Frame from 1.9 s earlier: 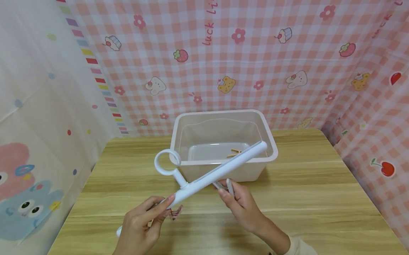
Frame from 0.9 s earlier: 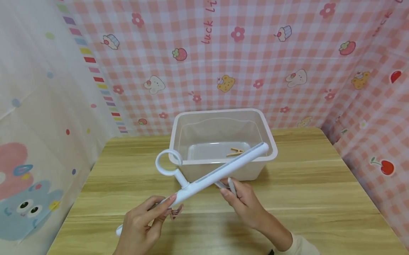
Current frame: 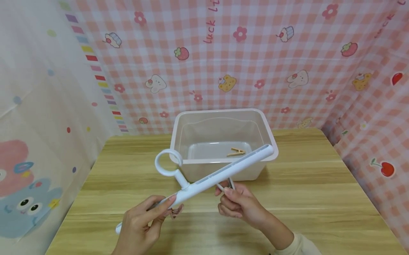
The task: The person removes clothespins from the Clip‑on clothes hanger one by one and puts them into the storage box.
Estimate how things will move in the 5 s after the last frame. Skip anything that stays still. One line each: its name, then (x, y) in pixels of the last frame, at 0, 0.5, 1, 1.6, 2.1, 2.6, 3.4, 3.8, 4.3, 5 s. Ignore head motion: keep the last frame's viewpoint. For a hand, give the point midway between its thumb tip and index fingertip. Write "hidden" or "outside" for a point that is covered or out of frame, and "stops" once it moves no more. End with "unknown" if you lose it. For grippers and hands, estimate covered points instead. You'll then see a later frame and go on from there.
white clip-on clothes hanger: (194, 189) (193, 188) (193, 187) (190, 187) (177, 181) (144, 179) (145, 179) (149, 178) (151, 178) (158, 179)
gray clothespin: (228, 186) (228, 185) (227, 186) (221, 185) (225, 182) (243, 179) (247, 124) (246, 115) (241, 155) (241, 155)
left hand: (174, 200) (173, 199) (174, 198) (173, 197) (160, 195) (132, 194) (132, 195) (135, 194) (137, 194) (143, 193)
right hand: (219, 190) (216, 184) (219, 183) (218, 178) (222, 178) (239, 175) (246, 129) (244, 121) (239, 114) (234, 115)

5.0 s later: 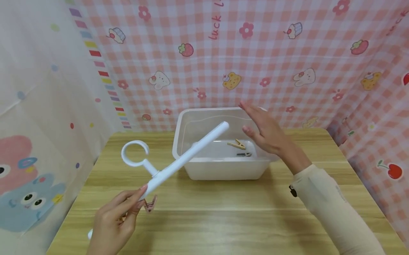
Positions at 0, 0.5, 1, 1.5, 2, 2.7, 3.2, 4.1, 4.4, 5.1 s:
white clip-on clothes hanger: (162, 177) (183, 181) (201, 187) (207, 188) (214, 190) (220, 190) (227, 190) (249, 184) (251, 181) (253, 180)
left hand: (147, 192) (167, 191) (179, 194) (188, 195) (195, 194) (203, 193) (195, 188) (135, 170) (148, 171) (171, 176)
right hand: (238, 114) (224, 157) (206, 183) (215, 187) (222, 190) (229, 190) (237, 191) (256, 186) (258, 184) (260, 183)

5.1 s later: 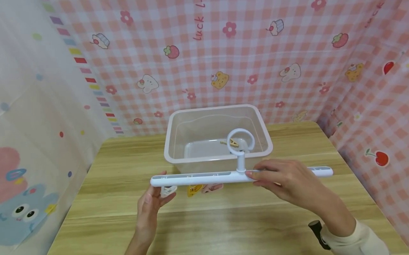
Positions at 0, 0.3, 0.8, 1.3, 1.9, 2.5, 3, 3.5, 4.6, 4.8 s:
white clip-on clothes hanger: (241, 176) (243, 175) (242, 176) (242, 177) (243, 177) (245, 177) (247, 175) (251, 178) (268, 178) (269, 179)
white clothespin: (168, 191) (172, 190) (175, 193) (174, 193) (174, 193) (175, 192) (173, 190) (172, 188) (190, 182) (192, 180)
bright yellow clothespin: (194, 190) (196, 188) (196, 188) (196, 189) (198, 189) (200, 188) (201, 186) (205, 187) (219, 182) (221, 182)
left hand: (161, 178) (172, 184) (182, 190) (184, 189) (183, 193) (183, 193) (182, 187) (179, 187) (197, 186) (198, 186)
right hand: (249, 179) (250, 177) (249, 178) (249, 179) (250, 179) (252, 179) (253, 178) (259, 181) (275, 183) (277, 183)

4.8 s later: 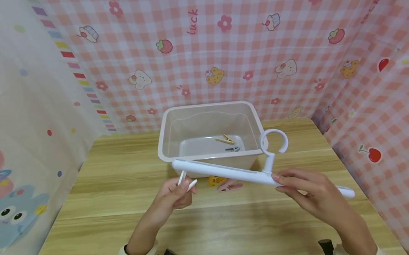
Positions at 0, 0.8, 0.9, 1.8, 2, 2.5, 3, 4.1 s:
white clip-on clothes hanger: (265, 178) (271, 180) (272, 180) (275, 181) stops
white clothespin: (187, 181) (190, 177) (190, 176) (194, 176) (195, 177) (194, 177) (192, 174) (193, 168)
bright yellow clothespin: (217, 181) (221, 180) (223, 180) (225, 180) (225, 180) (226, 179) (228, 179) (231, 177)
left hand: (192, 186) (195, 180) (195, 179) (199, 180) (202, 182) (201, 181) (197, 179) (193, 166)
right hand: (273, 182) (277, 185) (278, 185) (281, 186) (281, 186) (280, 186) (282, 186) (284, 187)

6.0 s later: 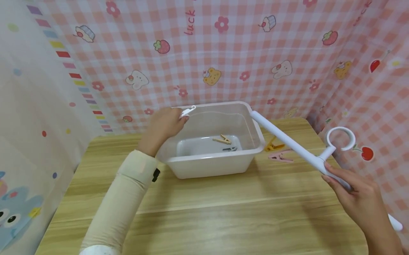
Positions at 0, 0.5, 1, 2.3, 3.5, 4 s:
white clip-on clothes hanger: (318, 164) (322, 165) (321, 166) (289, 175) (279, 179) (279, 180)
white clothespin: (187, 112) (190, 113) (191, 125) hidden (193, 146) (193, 146)
bright yellow clothespin: (273, 146) (276, 146) (275, 148) (242, 165) (233, 178) (232, 178)
left hand: (184, 121) (187, 120) (193, 113) (225, 150) (236, 185) (235, 186)
right hand: (319, 169) (322, 170) (321, 172) (293, 182) (284, 187) (284, 187)

